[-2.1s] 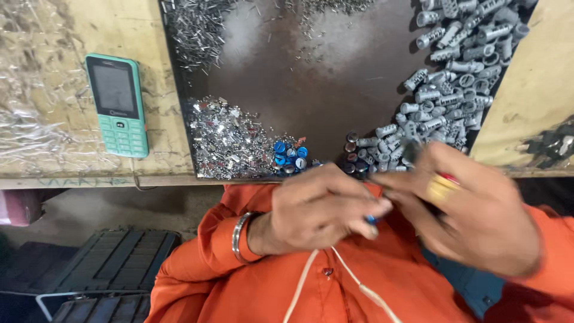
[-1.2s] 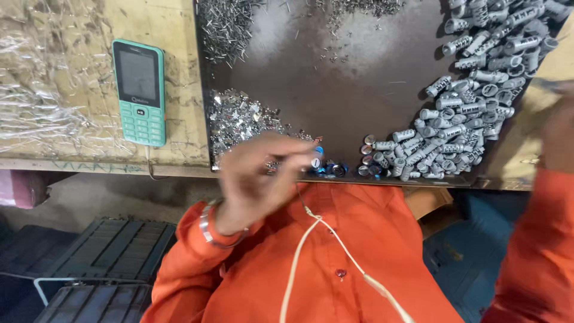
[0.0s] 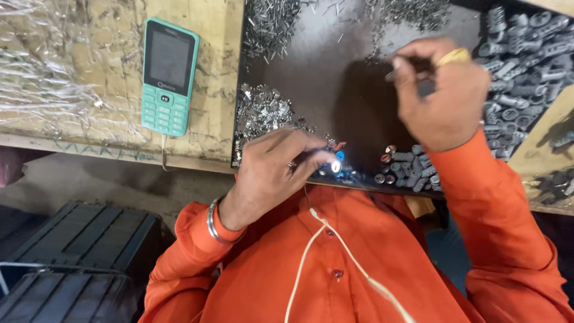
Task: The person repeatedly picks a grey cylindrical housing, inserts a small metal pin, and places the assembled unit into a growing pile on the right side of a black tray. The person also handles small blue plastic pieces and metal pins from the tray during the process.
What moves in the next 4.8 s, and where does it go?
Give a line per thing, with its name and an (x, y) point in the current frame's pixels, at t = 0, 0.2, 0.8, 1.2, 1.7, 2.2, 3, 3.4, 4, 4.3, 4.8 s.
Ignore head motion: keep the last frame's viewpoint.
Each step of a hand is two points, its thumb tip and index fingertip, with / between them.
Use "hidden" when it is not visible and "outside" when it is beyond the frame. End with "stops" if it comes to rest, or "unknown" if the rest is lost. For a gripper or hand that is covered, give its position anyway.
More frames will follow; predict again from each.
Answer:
small metal shutter piece: hidden hidden hidden (336, 147) (318, 151) (346, 166) (336, 169) (321, 160) (339, 156) (334, 151) (323, 150)
left hand: (329, 157)/(318, 145) (331, 159)/(330, 147) (334, 151)/(335, 124) (335, 153)/(329, 141) (318, 149)/(308, 143) (339, 169)/(345, 159) (332, 175)/(332, 173) (318, 161)/(319, 160) (335, 154)/(336, 153) (333, 147)/(331, 144) (315, 154)/(317, 152)
right hand: (407, 68)/(410, 64) (410, 83)/(408, 80) (377, 144)/(376, 134) (348, 152)/(342, 145) (388, 118)/(387, 117) (380, 158)/(382, 149) (354, 165)/(338, 154) (305, 28)/(310, 21) (358, 163)/(363, 155) (356, 167)/(361, 162) (347, 76)/(347, 69)

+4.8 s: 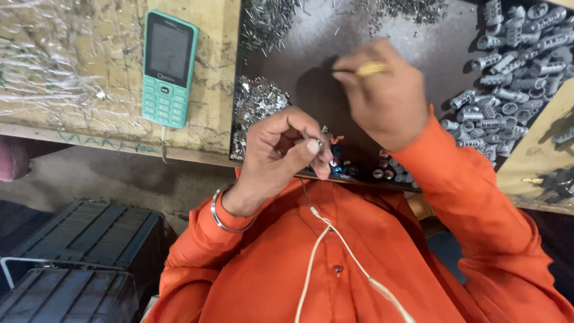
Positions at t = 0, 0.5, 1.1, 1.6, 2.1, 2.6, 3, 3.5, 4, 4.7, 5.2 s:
grey cylindrical housing: hidden hidden hidden hidden hidden hidden hidden hidden hidden (372, 180) (372, 150)
small metal shutter piece: (319, 142) (352, 147) (359, 160) (338, 153) (359, 145) (369, 162) (373, 167) (371, 171) (373, 164) (362, 179) hidden
left hand: (312, 145)/(314, 144) (347, 147)/(347, 147) (352, 157)/(355, 159) (339, 148)/(346, 152) (356, 148)/(361, 150) (361, 163)/(363, 161) (365, 169)/(361, 169) (364, 177)/(357, 174) (368, 170)/(366, 166) (356, 184)/(350, 180) (365, 159)/(363, 148)
right hand: (344, 68)/(345, 61) (372, 147)/(373, 139) (369, 154)/(373, 153) (360, 175)/(360, 169) (374, 154)/(374, 150) (378, 160)/(385, 158) (386, 166)/(391, 164) (371, 172)/(375, 167) (443, 97)/(452, 81) (377, 186)/(374, 174) (386, 155)/(389, 151)

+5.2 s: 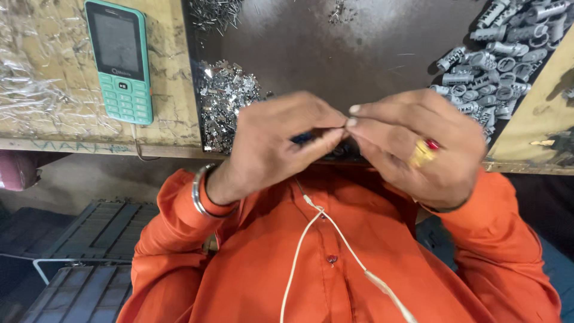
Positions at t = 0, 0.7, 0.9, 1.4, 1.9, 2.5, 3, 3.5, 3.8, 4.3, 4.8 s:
grey cylindrical housing: (348, 126) (343, 127) (359, 136) (339, 153) (340, 152) (379, 163) (396, 176) hidden hidden hidden hidden
small blue cap: hidden (373, 135) (365, 142) (347, 156) (353, 156) (390, 166) (404, 177) hidden hidden hidden hidden
bunch of keys with lock barrels: hidden hidden hidden outside (566, 108) (482, 173) (436, 195) (518, 122) (567, 78) stops
left hand: (343, 136)/(338, 124) (342, 133)/(348, 117) (350, 142)/(358, 129) (346, 160)/(359, 145) (356, 157)/(365, 143) (390, 178)/(400, 155) (403, 182)/(407, 158) (402, 201)/(394, 182) (403, 226)/(394, 204) (295, 122)/(293, 112) (311, 124)/(316, 122)
right hand: (364, 130)/(364, 125) (391, 135)/(395, 120) (385, 149)/(389, 142) (542, 101)/(554, 93) (573, 90)/outside (456, 192)/(460, 170) (422, 184)/(420, 168) (539, 61)/(556, 56) (303, 97)/(306, 86) (336, 89)/(329, 80) (360, 72)/(362, 67)

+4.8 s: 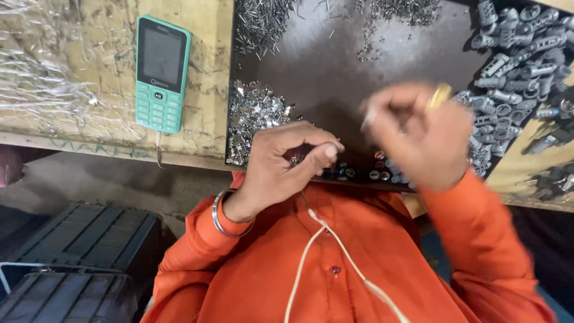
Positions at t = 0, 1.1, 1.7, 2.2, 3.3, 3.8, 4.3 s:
grey cylindrical housing: hidden hidden hidden hidden (391, 144) (360, 177) (358, 179)
small metal shutter piece: (337, 146) (336, 162) (321, 136) (340, 160) (346, 167) (352, 178) (351, 178)
left hand: (329, 149)/(333, 147) (330, 163)/(332, 165) (317, 139)/(321, 137) (335, 161)/(330, 161) (344, 170)/(340, 169) (347, 181)/(340, 180) (350, 185)/(342, 181)
right hand: (378, 106)/(380, 102) (314, 61)/(319, 20) (361, 108)/(363, 100) (349, 166)/(356, 161) (370, 154)/(376, 141) (365, 183)/(370, 175) (355, 182)/(358, 177)

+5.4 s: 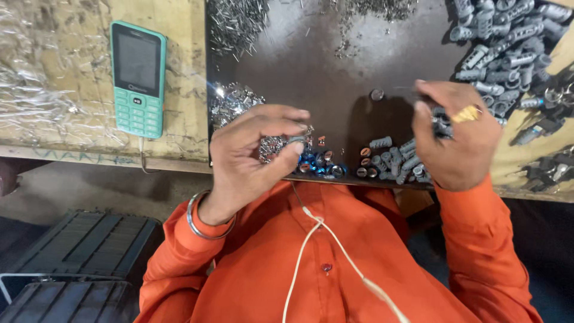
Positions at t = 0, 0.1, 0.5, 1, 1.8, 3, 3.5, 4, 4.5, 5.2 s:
grey cylindrical housing: (297, 140) (295, 140) (343, 152) (341, 182) (349, 180) hidden hidden hidden hidden hidden
small blue cap: hidden hidden (359, 157) (351, 186) (359, 182) hidden hidden hidden hidden hidden
small metal shutter piece: hidden hidden hidden hidden hidden hidden hidden hidden (315, 145) (341, 158)
bunch of keys with lock barrels: hidden hidden hidden (558, 104) hidden (547, 88) hidden hidden hidden hidden
left hand: (297, 144)/(298, 129) (297, 143)/(299, 128) (338, 154)/(344, 140) (343, 193)/(353, 178) (356, 189)/(360, 173) (360, 218)/(345, 208) (310, 165)/(304, 144) (294, 141)/(284, 132) (314, 142)/(316, 148) (333, 158)/(336, 158)
right hand: (426, 100)/(424, 86) (415, 104)/(415, 88) (376, 159)/(375, 148) (559, 90)/(559, 74) (529, 171)/(544, 162) (497, 77)/(510, 73) (320, 160)/(315, 161) (408, 54)/(408, 50) (358, 113)/(361, 112) (350, 161)/(346, 153)

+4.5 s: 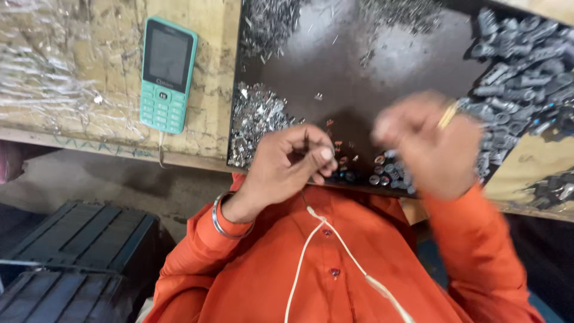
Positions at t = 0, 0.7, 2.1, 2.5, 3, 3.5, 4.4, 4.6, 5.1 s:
small metal shutter piece: (330, 151) (356, 165) (322, 150) (339, 157) (341, 167) (355, 170) (352, 179) (351, 178) hidden
left hand: (330, 148)/(331, 154) (348, 164)/(351, 164) (317, 152)/(315, 149) (332, 157)/(332, 156) (340, 174)/(329, 172) (349, 173)/(346, 170) (347, 185)/(343, 184) (346, 179)/(344, 175) (353, 169)/(352, 161)
right hand: (376, 122)/(379, 121) (364, 168)/(361, 160) (315, 64)/(311, 60) (354, 159)/(361, 152) (355, 171)/(360, 165) unknown

